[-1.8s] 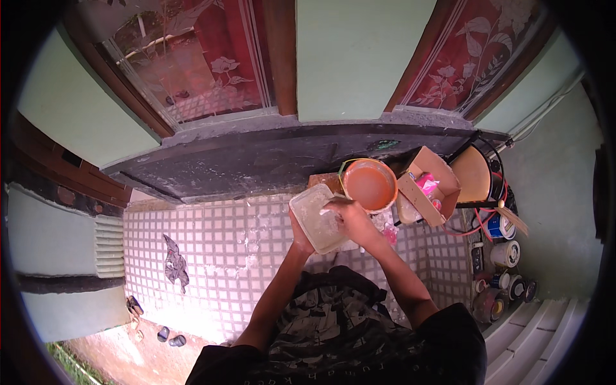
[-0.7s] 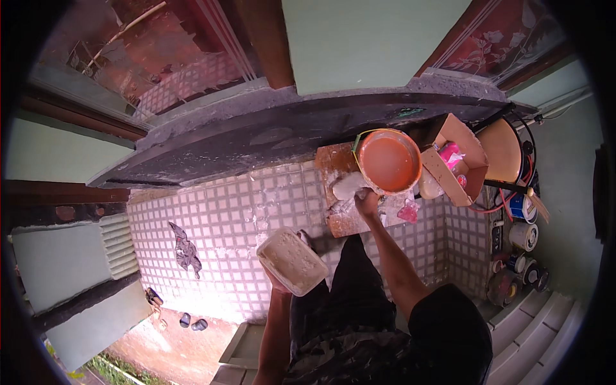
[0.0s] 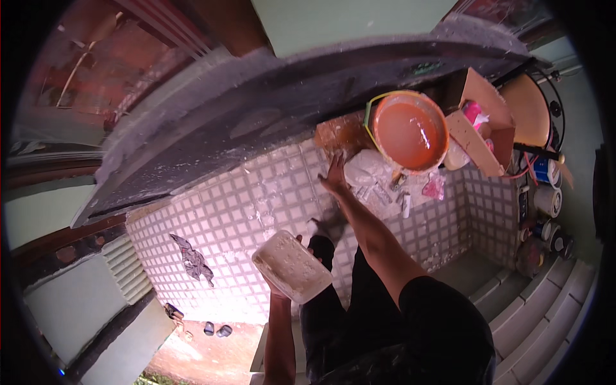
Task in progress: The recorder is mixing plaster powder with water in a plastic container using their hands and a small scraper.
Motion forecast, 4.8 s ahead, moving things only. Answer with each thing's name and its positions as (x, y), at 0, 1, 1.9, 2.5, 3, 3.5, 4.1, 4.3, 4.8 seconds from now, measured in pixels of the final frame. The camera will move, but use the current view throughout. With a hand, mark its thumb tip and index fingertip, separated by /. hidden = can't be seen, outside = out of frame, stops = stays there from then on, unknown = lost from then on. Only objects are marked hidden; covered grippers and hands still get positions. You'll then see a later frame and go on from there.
white rectangular plastic container: (292, 267) (292, 254) (294, 256) (321, 248) (369, 252) (382, 256) (393, 257) stops
clear plastic bag of plaster powder: (366, 171) (356, 171) (351, 172) (359, 175) stops
left hand: (258, 258)/(288, 235) (263, 247)/(293, 228) (264, 246)/(293, 228) (286, 236)/(321, 219) (315, 234)/(364, 212) (318, 244)/(384, 207) (331, 241)/(388, 204) (326, 242)/(385, 205) (325, 242)/(387, 206)
right hand: (316, 175)/(336, 152) (350, 193)/(344, 185) (342, 169)/(342, 167) (376, 178)/(375, 179) (384, 254)/(378, 239) (421, 261)/(409, 244) (391, 230)/(374, 217) (411, 226)/(395, 217) (391, 267)/(373, 258)

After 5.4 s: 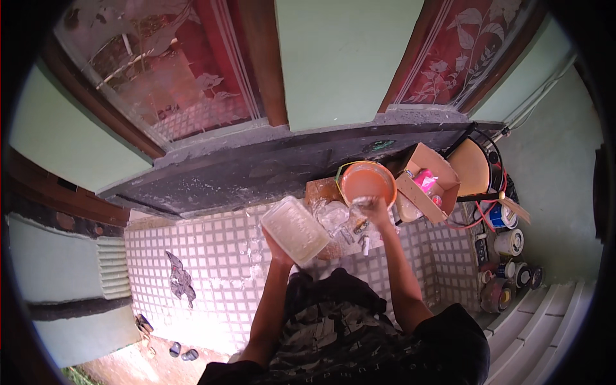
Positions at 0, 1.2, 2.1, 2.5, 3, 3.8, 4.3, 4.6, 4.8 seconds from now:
white rectangular plastic container: (295, 231) (279, 254) (324, 258) (351, 251) (374, 237) (394, 305) (382, 350) (360, 374) (340, 377)
small red scraper: (395, 215) (395, 215) (392, 237) (387, 239) (416, 226) (411, 316) (382, 366) outside outside
left hand: (260, 226)/(284, 210) (253, 244)/(275, 234) (307, 241)/(327, 240) (331, 237)/(351, 233) (349, 217)/(371, 216) (396, 272)/(416, 291) (393, 326)/(400, 344) (375, 351)/(386, 368) (356, 360)/(363, 374)
right hand: (355, 209)/(357, 202) (337, 219)/(338, 214) (391, 238)/(402, 233) (394, 235)/(399, 234) (428, 234)/(427, 229) (413, 320)/(430, 314) (375, 366)/(396, 362) outside outside

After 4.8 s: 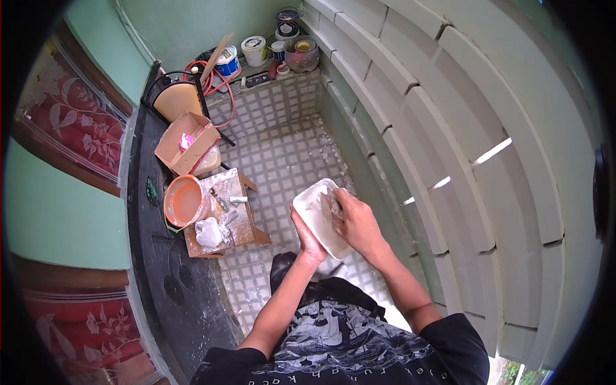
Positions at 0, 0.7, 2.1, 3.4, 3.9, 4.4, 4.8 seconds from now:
white rectangular plastic container: (322, 218) (300, 248) (309, 244) (301, 236) (303, 238) (300, 234) (305, 241)
small red scraper: (332, 210) (304, 251) (317, 249) (289, 253) (307, 236) (288, 253) (321, 240)
left hand: (287, 206)/(320, 191) (267, 228)/(305, 218) (274, 227)/(311, 213) (268, 223)/(305, 211) stops
right hand: (334, 216)/(335, 192) (314, 249)/(323, 230) (320, 243)/(325, 222) (304, 247)/(306, 228) (313, 232)/(319, 213) (302, 245)/(305, 224) (325, 228)/(331, 209)

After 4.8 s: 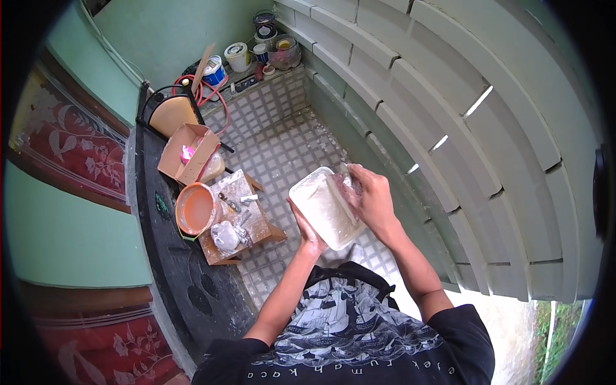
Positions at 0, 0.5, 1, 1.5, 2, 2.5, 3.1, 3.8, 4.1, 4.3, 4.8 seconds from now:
white rectangular plastic container: (327, 208) (322, 207) (326, 208) (328, 207) (336, 206) (340, 204) (347, 200) (310, 203) (272, 213) (250, 220) (237, 243)
small red scraper: (346, 193) (324, 212) (340, 205) (348, 191) (333, 209) (347, 195) (356, 186) (318, 180) (277, 190) (254, 198) (237, 220)
left hand: (286, 196)/(324, 178) (288, 199)/(319, 184) (292, 200)/(320, 183) (289, 198)/(323, 180) (299, 202)/(329, 186) (307, 201)/(334, 184) (313, 198)/(334, 177) (272, 209)/(296, 180) (235, 222)/(256, 190) (217, 233)/(234, 201) (216, 265)/(219, 236)
right hand: (345, 188)/(347, 170) (329, 213)/(327, 193) (338, 205)/(340, 184) (350, 197)/(353, 176) (339, 211)/(339, 191) (348, 200)/(348, 179) (359, 184)/(357, 166) (320, 179)/(316, 159) (276, 185)/(273, 167) (253, 195)/(249, 176) (235, 185)/(233, 186)

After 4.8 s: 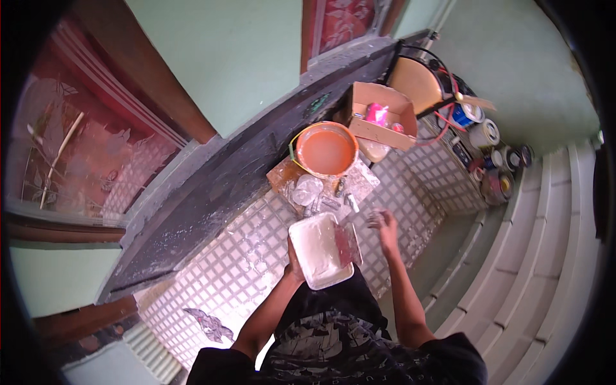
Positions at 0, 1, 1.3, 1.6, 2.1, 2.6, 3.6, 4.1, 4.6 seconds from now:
white rectangular plastic container: (321, 250) (308, 259) (294, 257) (299, 255) (301, 257) (296, 249) (293, 217) stops
small red scraper: (346, 244) (326, 245) (309, 246) (314, 243) (318, 245) (312, 234) (321, 213) (319, 210) (318, 208)
left hand: (286, 231)/(319, 222) (283, 260)/(297, 246) (275, 252)/(295, 236) (278, 252)/(298, 235) (273, 256)/(291, 238) (264, 257)/(279, 241) (251, 215)/(284, 189) unknown
right hand: (377, 215)/(374, 210) (310, 204)/(308, 201) (311, 215)/(312, 215) (311, 202)/(311, 204) (317, 191)/(318, 188) (312, 180)/(308, 176) (303, 211)/(291, 199) (299, 206)/(286, 197) (284, 208)/(269, 203)

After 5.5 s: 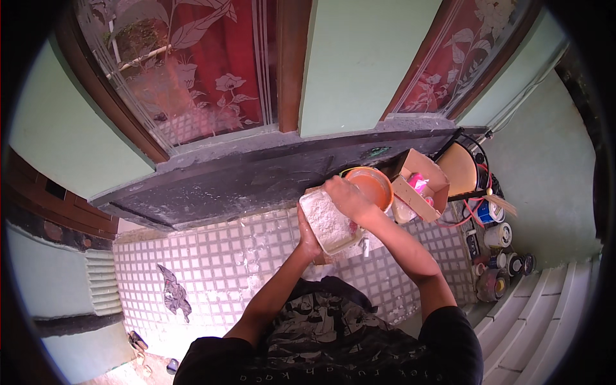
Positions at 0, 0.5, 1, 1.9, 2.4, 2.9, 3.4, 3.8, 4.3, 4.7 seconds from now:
white rectangular plastic container: (330, 221) (327, 219) (329, 220) (322, 226) (301, 248) (293, 271) (292, 282) (292, 277) (288, 259) (319, 240)
small red scraper: (354, 225) hidden hidden (347, 224) (321, 244) (313, 267) (312, 278) (312, 272) (307, 255) (347, 238)
left hand: (298, 203)/(327, 196) (295, 202)/(330, 194) (298, 203)/(329, 195) (292, 217)/(323, 205) (280, 241)/(300, 230) (271, 264)/(283, 252) (270, 277)/(279, 266) (268, 270)/(283, 258) (267, 250)/(289, 239) (293, 213)/(328, 218)
right hand: (334, 194)/(327, 191) (339, 224)/(330, 221) (337, 218)/(321, 211) (357, 207)/(349, 197) (336, 238)/(339, 229) (329, 231)/(336, 222) (334, 220)/(335, 215) (334, 219)/(335, 215) (321, 242)/(321, 232) (357, 248)/(360, 235)

